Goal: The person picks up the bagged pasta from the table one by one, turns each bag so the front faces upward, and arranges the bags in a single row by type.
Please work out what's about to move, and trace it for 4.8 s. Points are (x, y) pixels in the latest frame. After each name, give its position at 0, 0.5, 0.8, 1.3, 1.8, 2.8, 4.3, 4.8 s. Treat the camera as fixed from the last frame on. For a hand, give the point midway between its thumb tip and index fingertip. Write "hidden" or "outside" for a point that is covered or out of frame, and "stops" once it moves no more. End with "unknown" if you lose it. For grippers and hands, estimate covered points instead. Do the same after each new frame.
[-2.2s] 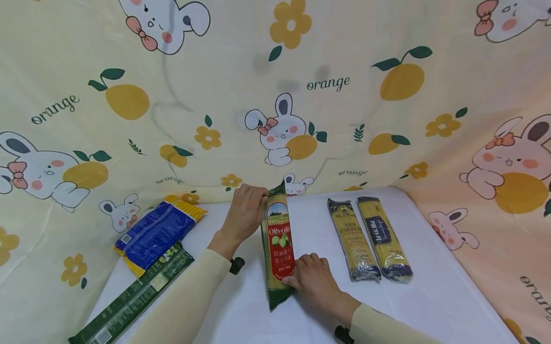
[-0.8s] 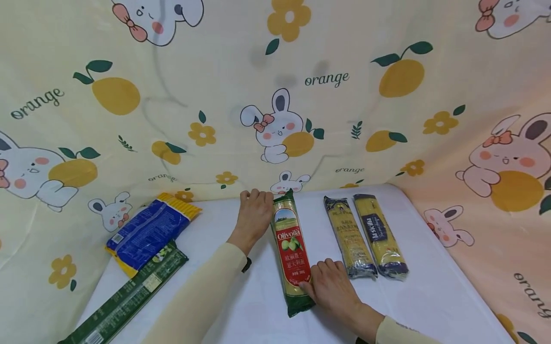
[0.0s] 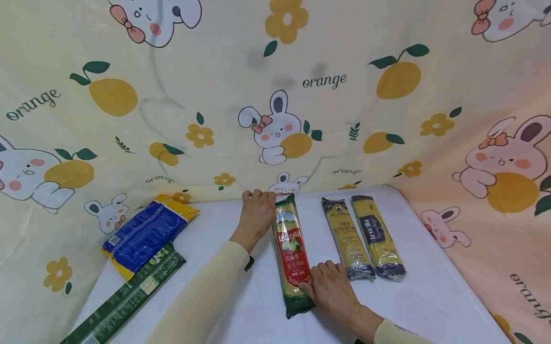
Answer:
green and red Olivoila spaghetti bag: (292, 255) (291, 260) (291, 259) (294, 254) (310, 242) stops
green and red Olivoila spaghetti bag: (127, 299) (127, 299) (127, 299) (127, 299) (127, 299) (127, 299) (127, 302) (165, 292)
left hand: (277, 201) (284, 230) (292, 261) (298, 266) (313, 253) (256, 250) (152, 281) (193, 268)
right hand: (313, 284) (307, 279) (300, 280) (304, 273) unknown

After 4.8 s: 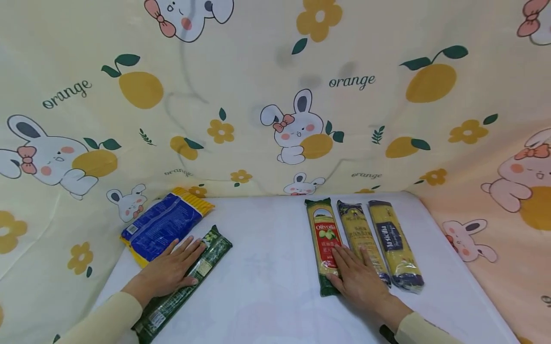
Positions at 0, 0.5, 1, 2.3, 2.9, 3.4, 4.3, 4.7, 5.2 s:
green and red Olivoila spaghetti bag: (181, 285) (232, 277) (267, 276) hidden (268, 277) (269, 278) (270, 276) (274, 258) (279, 250)
left hand: (207, 262) (257, 255) (281, 249) unknown

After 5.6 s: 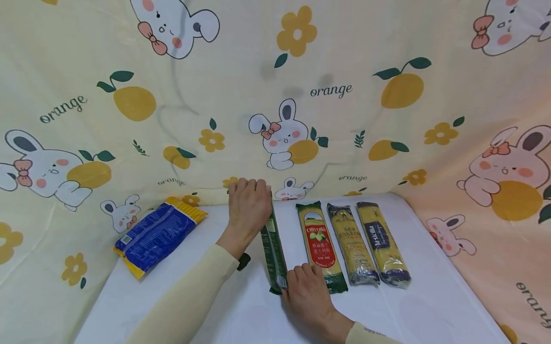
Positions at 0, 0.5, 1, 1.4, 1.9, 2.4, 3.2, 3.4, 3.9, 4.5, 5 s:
green and red Olivoila spaghetti bag: (273, 243) (272, 244) (263, 247) (260, 248) (259, 247) (259, 248) (273, 266) (275, 267) (278, 266) (279, 273) (279, 272)
left hand: (270, 190) (269, 194) (259, 198) (255, 200) (253, 200) (251, 200) (259, 213) (261, 217) (264, 216) (273, 250) (280, 286)
right hand: (292, 285) (284, 291) (283, 281) (278, 276) (278, 273) (277, 274) (292, 284) (294, 285) (294, 282) (290, 286) (286, 294)

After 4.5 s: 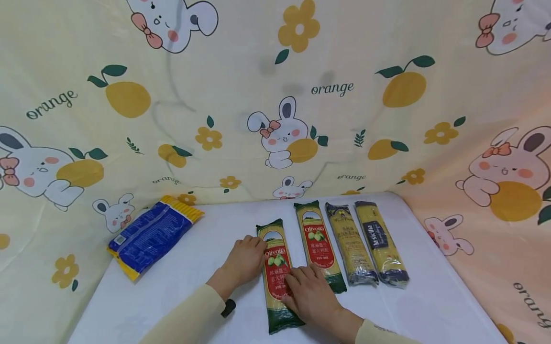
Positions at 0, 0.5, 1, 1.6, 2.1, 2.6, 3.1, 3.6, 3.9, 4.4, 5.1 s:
green and red Olivoila spaghetti bag: (278, 273) (277, 272) (279, 264) (282, 247) stops
blue and yellow orecchiette bag: (154, 236) (154, 236) (154, 236) (154, 236) (154, 236) (154, 234) (173, 238) (191, 247) (206, 264) (211, 276) (214, 276)
left hand: (272, 250) (278, 287) (279, 279) (281, 261) (253, 248) (147, 240) (172, 254) (205, 274) (214, 292) (210, 289) (241, 229)
right hand: (289, 287) (285, 295) (286, 286) (288, 268) (288, 267) unknown

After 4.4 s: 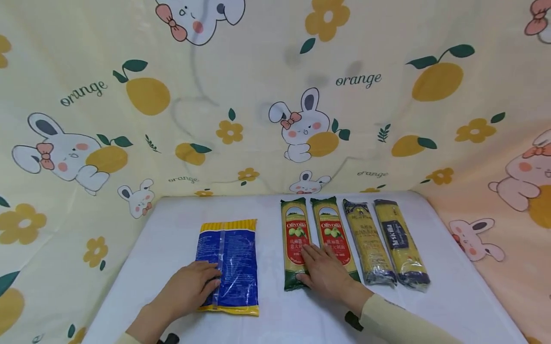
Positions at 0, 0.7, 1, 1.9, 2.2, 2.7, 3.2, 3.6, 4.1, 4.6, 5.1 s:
blue and yellow orecchiette bag: (227, 267) (230, 267) (228, 266) (230, 259) (234, 253) (260, 235) (265, 245) (262, 256) (252, 260) (245, 260) (242, 259)
left hand: (227, 279) (257, 222) (258, 224) (251, 212) (250, 204) (248, 187) (250, 196) (257, 205) (249, 208) (245, 212) (245, 213)
right hand: (303, 264) (259, 311) (258, 312) (256, 303) (259, 295) (288, 275) (271, 293) (245, 311) (273, 290) (273, 283) (272, 280)

